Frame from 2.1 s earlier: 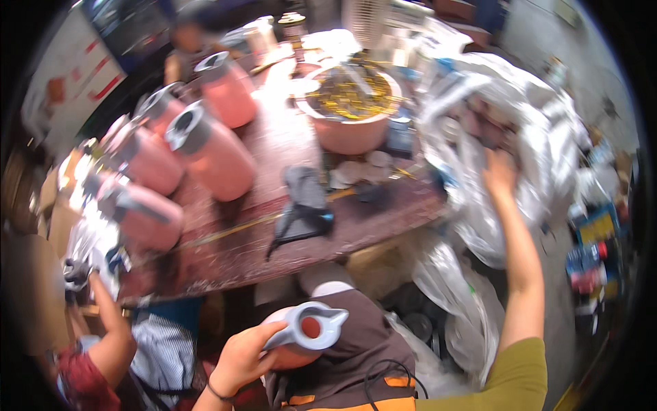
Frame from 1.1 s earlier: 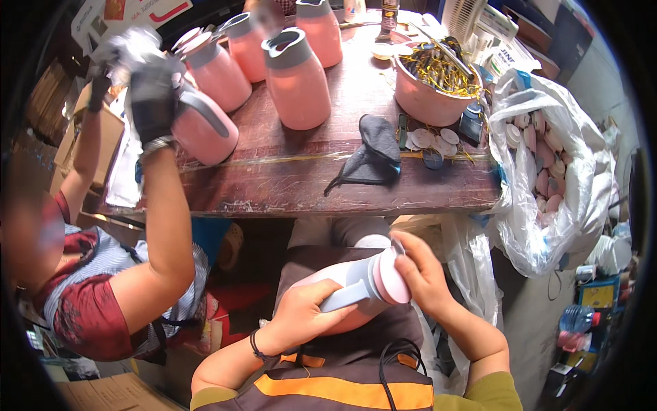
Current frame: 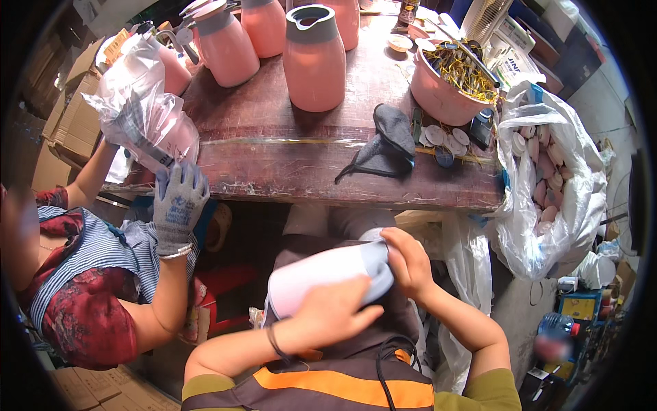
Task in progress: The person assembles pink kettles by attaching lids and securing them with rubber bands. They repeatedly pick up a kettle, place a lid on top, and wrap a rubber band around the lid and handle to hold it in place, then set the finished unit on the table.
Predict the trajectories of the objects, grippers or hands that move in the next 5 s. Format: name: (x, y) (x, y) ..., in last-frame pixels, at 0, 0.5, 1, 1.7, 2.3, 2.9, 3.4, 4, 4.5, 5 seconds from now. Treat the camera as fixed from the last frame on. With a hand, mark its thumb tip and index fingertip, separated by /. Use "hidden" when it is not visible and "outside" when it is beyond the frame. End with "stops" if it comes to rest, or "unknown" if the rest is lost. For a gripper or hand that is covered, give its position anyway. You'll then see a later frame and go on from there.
pink kettle with grey handle: (328, 279) (316, 325) (328, 296) (331, 259) (329, 258) (334, 258) (337, 265) (342, 260) (332, 288) (331, 277)
round pink kettle lid: (391, 257) (386, 343) (371, 238) (348, 193) (332, 195) (343, 196) (361, 207) (366, 209) (336, 236) (325, 240)
round tag with gold band: hidden hidden hidden (434, 137) (434, 157) (361, 256) (352, 265) (349, 275) (318, 221) (284, 231)
left hand: (374, 309)/(366, 282) (328, 307)/(332, 297) (352, 283)/(335, 266) (335, 266)/(335, 263) (311, 249)/(332, 250) (330, 257)/(332, 251) (332, 272)/(341, 238) (336, 272)/(338, 258) (324, 227)/(323, 219) (278, 240)/(277, 227)
right hand: (387, 262)/(384, 240) (393, 395)/(357, 371) (373, 225)/(357, 231) (427, 138)/(437, 135) (446, 159)/(438, 161) (374, 258)/(373, 254) (370, 260)/(370, 252) (371, 277)/(361, 268) (386, 276)/(388, 260) (361, 273)/(380, 247)

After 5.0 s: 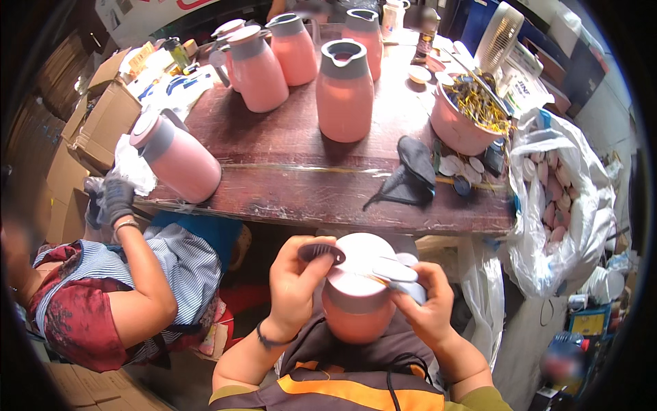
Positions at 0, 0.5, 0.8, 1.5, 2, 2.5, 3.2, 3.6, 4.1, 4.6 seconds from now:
pink kettle with grey handle: (358, 296) (247, 127) stops
pink kettle with grey handle: (344, 94) (344, 94) (342, 94) (356, 323) (360, 317) (351, 290) (367, 292) (380, 265) (361, 302) (367, 294)
round pink kettle lid: (361, 261) (218, 81) stops
round grey kettle base: hidden hidden hidden hidden hidden (438, 309) (434, 296) (448, 271) hidden hidden
round tag with gold band: (321, 253) (262, 186) (262, 186) hidden hidden hidden hidden hidden hidden hidden
left hand: (319, 261)/(318, 248) (343, 299)/(345, 287) (340, 290)/(345, 284) (357, 251)/(365, 244) (358, 262)/(358, 266) (304, 238)/(320, 248) (303, 269)/(322, 273) (319, 279)/(325, 260) (326, 302)/(348, 271) (365, 302)/(354, 293)
right hand: (389, 291)/(406, 267) (291, 172)/(306, 136) (345, 85)/(348, 59) (400, 246)/(389, 247) (427, 295)/(426, 293) (434, 313)/(441, 307) (429, 333)/(431, 299) (462, 287)/(442, 272) (528, 218)/(527, 212) (547, 220)/(550, 218)

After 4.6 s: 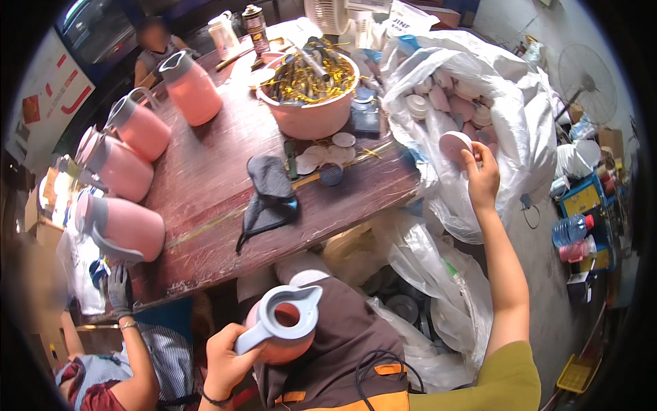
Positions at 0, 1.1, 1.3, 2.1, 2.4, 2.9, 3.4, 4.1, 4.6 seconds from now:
pink kettle with grey handle: (282, 327) (253, 337) (256, 339) (262, 332) (245, 364) (256, 357) (244, 331) (250, 330) (257, 330)
round pink kettle lid: (455, 148) (301, 301) (311, 299) (306, 281) (271, 367) (280, 298) (230, 280) (238, 276) (245, 274)
round tag with gold band: hidden hidden hidden hidden hidden (300, 191) (319, 160) (278, 254) (248, 323)
left hand: (266, 343)/(253, 338) (276, 343)/(268, 330) (294, 346)/(279, 339) (288, 333)/(279, 316) (258, 314)/(257, 311) (259, 349)/(255, 335) (250, 333)/(254, 326) (245, 327)/(253, 319) (264, 338)/(268, 327)
right hand: (463, 156)/(468, 149) (293, 324)/(284, 283) (297, 318)/(293, 283) (293, 297)/(292, 268) (299, 397)/(262, 369) (271, 303)/(261, 281) (315, 163)/(318, 160) (296, 243)/(298, 239) (273, 316)/(273, 319)

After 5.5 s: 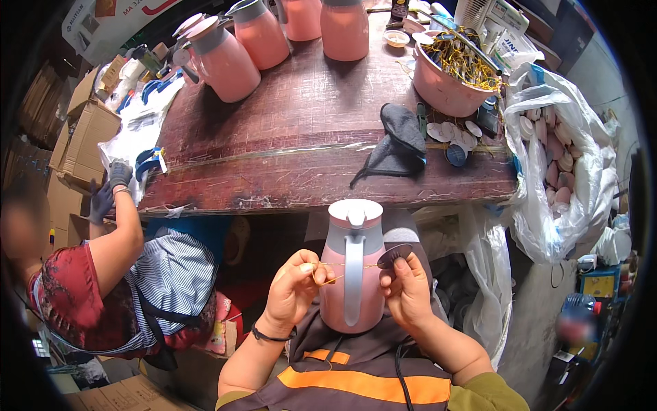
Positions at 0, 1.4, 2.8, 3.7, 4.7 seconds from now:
pink kettle with grey handle: (352, 272) (345, 296) (208, 118) stops
pink kettle with grey handle: (344, 28) (344, 28) (344, 28) (362, 250) (318, 297)
round pink kettle lid: (355, 212) (328, 243) (170, 82) stops
round tag with gold band: (394, 256) (311, 218) hidden hidden hidden
left hand: (306, 264)/(312, 264) (313, 218)/(308, 210) (278, 179)/(258, 162) (298, 189)/(308, 178) (280, 234)/(296, 236)
right hand: (397, 262)/(390, 258) (375, 310)/(377, 274) (332, 70)/(332, 44) (398, 146)/(384, 153) (421, 312)/(425, 304)

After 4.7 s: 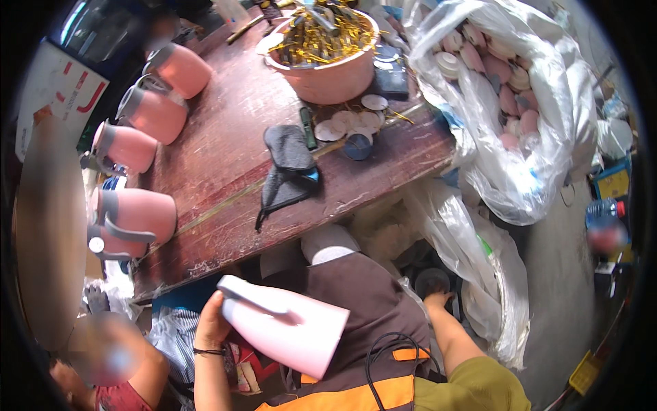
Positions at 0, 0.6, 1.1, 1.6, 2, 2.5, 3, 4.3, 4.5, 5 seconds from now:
pink kettle with grey handle: (287, 327) (304, 299) (304, 303) (293, 283) (268, 277) (298, 318) (309, 317) (293, 317) (285, 324) (281, 353)
round pink kettle lid: hidden hidden hidden hidden hidden hidden (364, 239) (334, 268) (334, 302) (299, 360)
round grey kettle base: (432, 283) (403, 263) (357, 295) (356, 270) (338, 261) hidden hidden hidden hidden hidden
left hand: (218, 291)/(239, 285) (234, 295)/(252, 287) (235, 313)/(252, 300) (233, 324)/(245, 295) (222, 320)/(211, 301) (266, 329)/(259, 322) (298, 333)/(285, 325) (324, 333)/(317, 311) (282, 316)/(276, 300) (286, 331)/(290, 315)
right hand: (426, 295)/(429, 284) (406, 293)/(412, 276) (362, 329)/(359, 300) (366, 303)/(356, 272) (400, 223)/(398, 201) (520, 132)/(529, 115) (383, 265)/(377, 228) (326, 291)/(327, 245) (343, 327)/(336, 267) (340, 390)/(299, 371)

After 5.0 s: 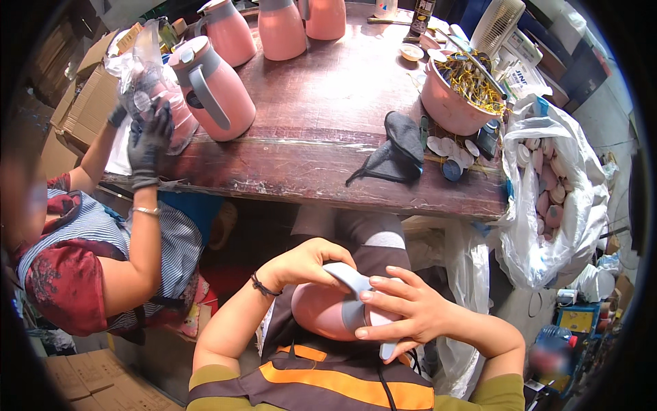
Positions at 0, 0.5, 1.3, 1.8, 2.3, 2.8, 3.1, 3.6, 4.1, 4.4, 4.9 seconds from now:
pink kettle with grey handle: (331, 308) (357, 274) (340, 268) (342, 268) (347, 269) (347, 269) (353, 271) (338, 281) (338, 267) (291, 200) (236, 122)
round pink kettle lid: (381, 313) (374, 226) (345, 208) (357, 211) (365, 209) (365, 209) (373, 210) (339, 244) (353, 247) (330, 166) (225, 85)
round tag with gold band: (452, 170) (452, 170) (431, 198) (357, 258) (371, 244) (347, 254) (331, 230) (322, 245) (306, 268) (337, 268) (258, 132)
left hand: (341, 287)/(349, 274) (351, 279)/(346, 277) (325, 251)/(343, 253) (347, 268)/(354, 270) (308, 249)/(323, 249) (345, 266)/(350, 235) (320, 226)/(316, 221) (321, 237)/(316, 230) (309, 268)/(304, 260) (338, 322)/(344, 311) (293, 174)/(287, 149)
right hand: (387, 359)/(362, 329) (405, 207)/(404, 189) (443, 189)/(441, 192) (371, 249)/(374, 245) (391, 245)/(382, 244) (363, 255)/(364, 248) (369, 265)/(364, 248) (363, 286)/(360, 271) (368, 294)/(380, 279) (359, 230)/(388, 206) (335, 66)/(333, 42)

